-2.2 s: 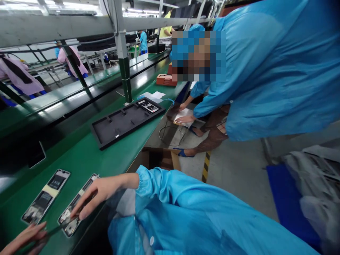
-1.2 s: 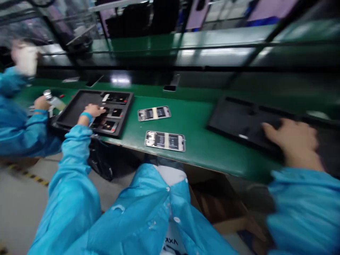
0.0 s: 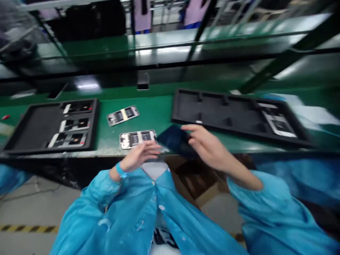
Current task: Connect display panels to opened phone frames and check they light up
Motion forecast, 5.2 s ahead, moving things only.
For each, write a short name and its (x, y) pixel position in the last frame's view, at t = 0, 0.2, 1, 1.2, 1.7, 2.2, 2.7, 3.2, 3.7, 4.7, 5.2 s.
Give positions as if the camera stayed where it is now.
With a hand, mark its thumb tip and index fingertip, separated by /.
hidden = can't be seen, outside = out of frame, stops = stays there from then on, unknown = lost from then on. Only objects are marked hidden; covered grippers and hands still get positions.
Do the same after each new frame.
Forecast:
black display panel with flex cable: (176, 141) (149, 159) (158, 136) (157, 134) (160, 136) (160, 136) (160, 136) (160, 136) (160, 136) (160, 137) (157, 138)
opened phone frame with taped battery: (138, 140) (138, 140) (138, 140) (138, 140) (137, 140) (137, 140) (136, 140) (137, 140) (136, 140) (143, 139) (146, 139)
left hand: (146, 143)/(154, 146) (149, 147)/(157, 149) (133, 135)/(131, 129) (133, 134)/(131, 128) (127, 147)/(126, 135) (128, 149)/(127, 136) (128, 149)/(128, 136) (128, 148)/(131, 140) (127, 150)/(126, 129) (136, 149)/(139, 132) (142, 153)/(141, 128)
right hand: (189, 137)/(185, 141) (154, 157)/(148, 150) (156, 127)/(161, 129) (142, 133)/(140, 124) (133, 139)/(130, 136) (138, 139)/(133, 139) (137, 140)/(133, 140) (137, 140)/(132, 140) (131, 144)/(128, 140) (161, 145)/(160, 122) (154, 150)/(153, 126)

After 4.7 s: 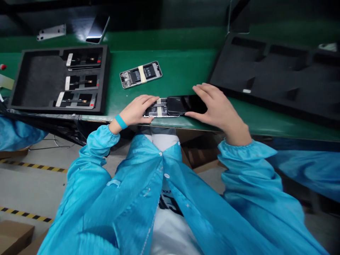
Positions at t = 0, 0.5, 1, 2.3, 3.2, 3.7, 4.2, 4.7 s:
black display panel with flex cable: (189, 106) (185, 107) (182, 105) (177, 104) (174, 107) (177, 106) (183, 97) (182, 98)
opened phone frame with taped battery: (163, 108) (169, 107) (164, 108) (164, 109) (161, 108) (161, 108) (161, 108) (155, 109)
left hand: (152, 119)/(159, 98) (160, 123)/(163, 93) (164, 120)/(166, 97) (161, 122)/(156, 97) (148, 117)/(158, 95) (153, 120)/(155, 90) (153, 111)/(156, 92) (143, 108)/(141, 107)
right hand: (185, 116)/(191, 86) (176, 121)/(179, 91) (193, 120)/(199, 97) (190, 115)/(201, 89) (179, 118)/(181, 88) (179, 119)/(184, 87) (189, 110)/(192, 81) (187, 110)/(190, 84)

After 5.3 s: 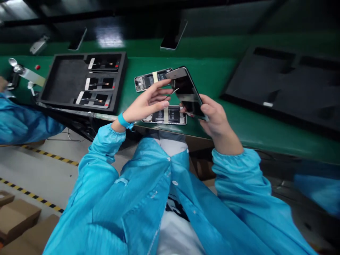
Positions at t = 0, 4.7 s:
left hand: (169, 103)/(171, 84) (166, 114)/(177, 115)

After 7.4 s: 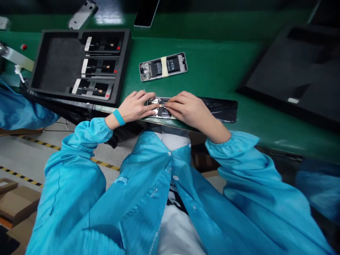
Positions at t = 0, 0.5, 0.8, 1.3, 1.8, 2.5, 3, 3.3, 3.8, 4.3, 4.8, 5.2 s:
opened phone frame with taped battery: (169, 108) (175, 108) stops
left hand: (155, 115)/(159, 105) (161, 118)/(172, 95) (159, 117)/(169, 100) (166, 121)/(172, 94) (155, 120)/(159, 102) (159, 120)/(164, 96) (164, 118)/(175, 98) (163, 117)/(173, 98) (162, 118)/(172, 98) (162, 116)/(177, 96) (162, 116)/(180, 98) (162, 117)/(181, 97)
right hand: (166, 109)/(163, 106) (200, 122)/(203, 90) (202, 121)/(203, 93) unknown

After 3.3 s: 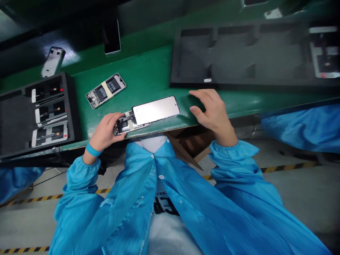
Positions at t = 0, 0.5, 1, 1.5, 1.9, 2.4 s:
left hand: (125, 132)/(125, 114) (125, 133)/(125, 114) (126, 131)/(128, 110) (126, 131)/(131, 111) (126, 131)/(131, 110) (124, 130)/(126, 116)
right hand: (189, 107)/(184, 91) (173, 118)/(175, 89) (167, 112)/(168, 83) (164, 113)/(163, 88) (164, 114)/(162, 89) (161, 121)/(159, 92)

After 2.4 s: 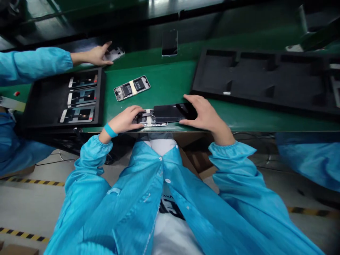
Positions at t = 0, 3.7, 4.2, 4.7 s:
opened phone frame with taped battery: (150, 118) (147, 119) (144, 122) (144, 122)
left hand: (141, 125)/(146, 112) (127, 116)/(127, 110) (146, 114)/(151, 109) (142, 107)/(143, 104)

